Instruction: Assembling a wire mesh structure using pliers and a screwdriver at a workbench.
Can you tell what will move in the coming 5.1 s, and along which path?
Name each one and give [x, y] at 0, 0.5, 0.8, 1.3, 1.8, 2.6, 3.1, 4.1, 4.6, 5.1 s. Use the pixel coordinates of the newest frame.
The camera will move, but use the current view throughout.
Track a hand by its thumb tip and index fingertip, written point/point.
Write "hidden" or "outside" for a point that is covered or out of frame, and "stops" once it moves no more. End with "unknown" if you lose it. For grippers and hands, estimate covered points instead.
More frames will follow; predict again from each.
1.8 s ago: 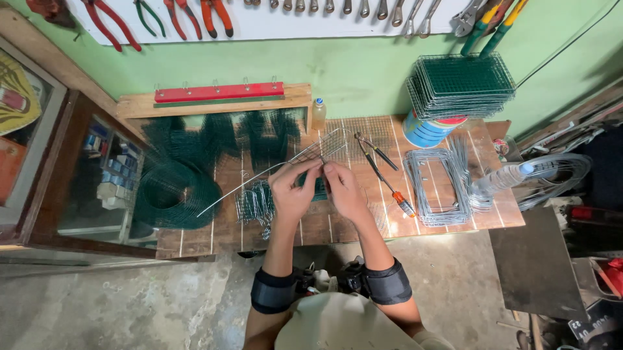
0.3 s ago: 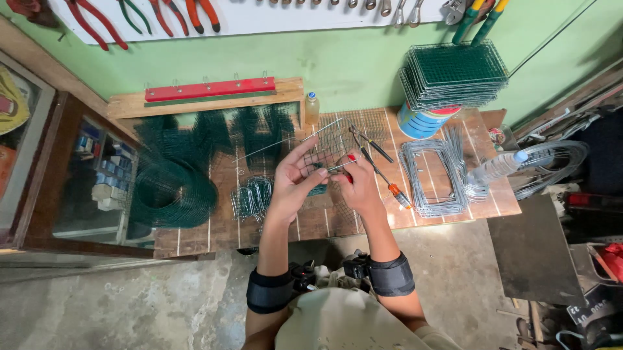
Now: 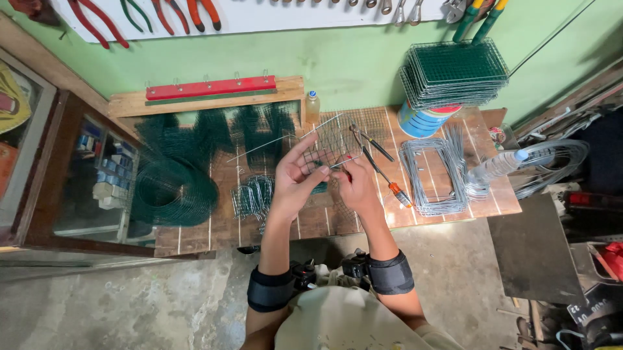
wire mesh piece with bent wire frame: [329, 146] [318, 143] [317, 146] [322, 152] [330, 146] [309, 169] [304, 166] [301, 147] [378, 126] [398, 121]
small red-handled pliers: [346, 172] [341, 176] [349, 170] [360, 165] [364, 164] [353, 166] [363, 178] [369, 190] stops
left hand: [325, 169]/[314, 135] [316, 167]/[303, 133] [320, 171]/[308, 137] [318, 175]/[306, 150] [312, 165]/[290, 138] [294, 151]/[274, 128] [287, 151]/[285, 138] [284, 143]/[271, 129] [351, 148]/[344, 119] [375, 157]/[373, 129]
right hand: [336, 172]/[341, 169] [319, 179]/[330, 167] [333, 168]/[337, 164] [349, 157]/[358, 168] [355, 153]/[351, 158] [336, 165]/[331, 160] [355, 163]/[357, 154] [349, 157]/[355, 150] [396, 130]/[406, 112] [405, 135]/[430, 99]

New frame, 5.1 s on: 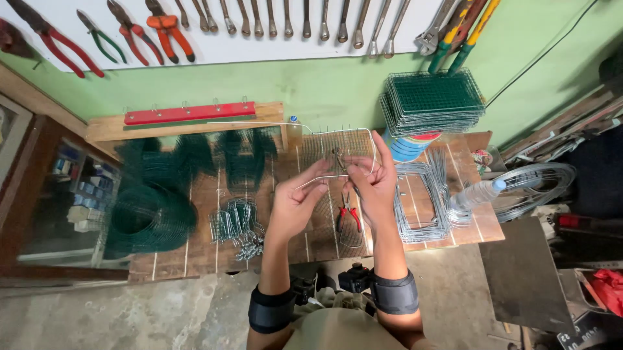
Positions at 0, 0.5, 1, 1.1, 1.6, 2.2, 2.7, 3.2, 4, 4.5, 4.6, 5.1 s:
left hand: [323, 188]/[322, 160] [322, 180]/[320, 172] [316, 171]/[308, 175] [317, 170]/[308, 171] [318, 173]/[308, 164] [320, 175]/[309, 168] [323, 180]/[302, 149] [324, 177]/[304, 149] [323, 172]/[304, 161] [327, 176]/[311, 159] [328, 177]/[314, 160] [327, 179]/[317, 162]
right hand: [351, 167]/[375, 132] [351, 166]/[378, 132] [343, 166]/[371, 134] [343, 165]/[371, 134] [345, 165]/[372, 134] [345, 166]/[371, 136] [345, 166]/[369, 138] [344, 167]/[370, 140] [343, 170]/[370, 147] [348, 167]/[377, 141] [350, 165]/[376, 141] [343, 168]/[346, 161]

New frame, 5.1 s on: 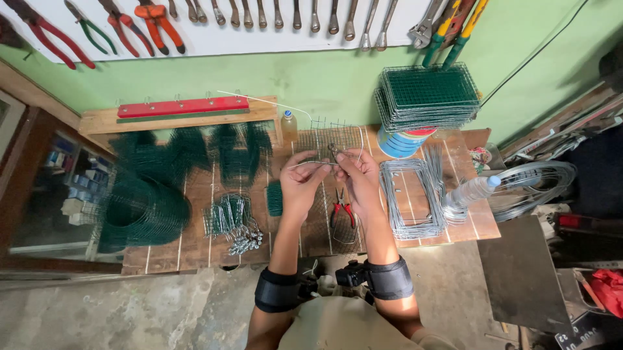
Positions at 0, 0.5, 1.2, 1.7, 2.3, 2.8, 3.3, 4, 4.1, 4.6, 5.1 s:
wire mesh piece with bent wire frame: [337, 144] [333, 144] [329, 144] [325, 145] [325, 143] [320, 143] stops
left hand: [326, 169]/[316, 152] [325, 171]/[314, 152] [321, 167]/[301, 162] [319, 166]/[300, 163] [314, 164]/[304, 151] [314, 163]/[303, 144] [322, 166]/[314, 149] [316, 166]/[307, 149] stops
right hand: [342, 157]/[345, 150] [336, 160]/[339, 155] [332, 165]/[337, 161] [333, 164]/[333, 155] [336, 161]/[335, 148] [329, 177]/[339, 141] [333, 168]/[357, 136] [329, 168]/[345, 138] [328, 168]/[344, 139] [331, 168]/[347, 137] [332, 166]/[339, 149]

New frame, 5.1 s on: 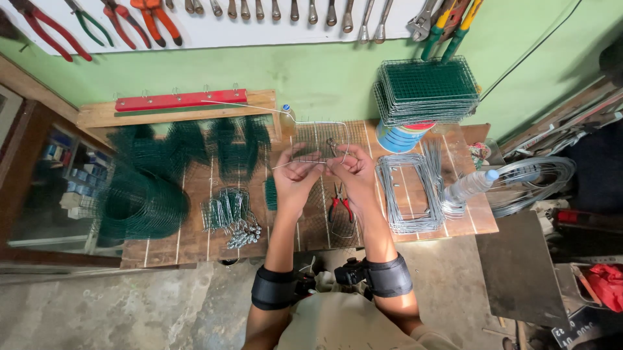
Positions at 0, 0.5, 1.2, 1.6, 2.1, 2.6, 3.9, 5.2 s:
wire mesh piece with bent wire frame: [320, 142] [314, 145] [322, 162] [326, 170] [321, 144] [318, 142] [315, 135] [314, 135]
left hand: [319, 167]/[304, 145] [312, 161]/[289, 143] [310, 159]/[298, 141] [310, 158]/[305, 145] [315, 165]/[305, 144] [311, 164]/[300, 142] [307, 166]/[294, 142] [302, 164]/[288, 144]
right hand: [332, 163]/[339, 146] [324, 166]/[331, 155] [333, 166]/[338, 154] [356, 153]/[349, 144] [356, 151]/[350, 139] [354, 150]/[355, 144] [350, 149]/[349, 143] [348, 152]/[348, 145]

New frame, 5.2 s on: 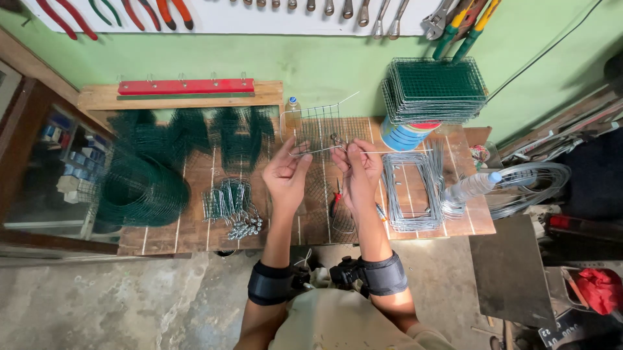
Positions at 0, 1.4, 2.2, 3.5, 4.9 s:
left hand: [307, 157]/[294, 137] [305, 156]/[295, 140] [315, 157]/[309, 141] [310, 155]/[294, 131] [322, 159]/[309, 131]

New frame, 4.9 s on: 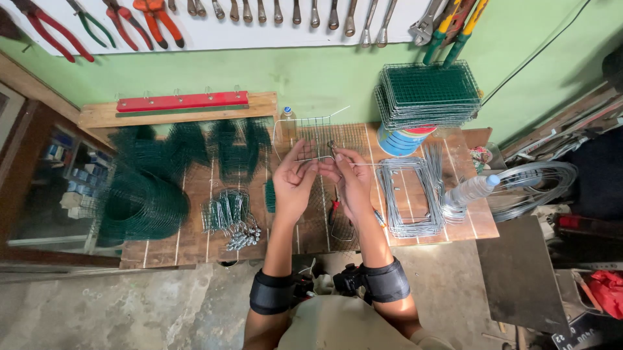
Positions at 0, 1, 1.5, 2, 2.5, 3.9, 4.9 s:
wire mesh piece with bent wire frame: [311, 138] [309, 137] [308, 137] [302, 138] [299, 140] stops
right hand: [340, 158]/[336, 149] [338, 164]/[334, 155] [338, 162]/[334, 153] [332, 162]/[329, 153] stops

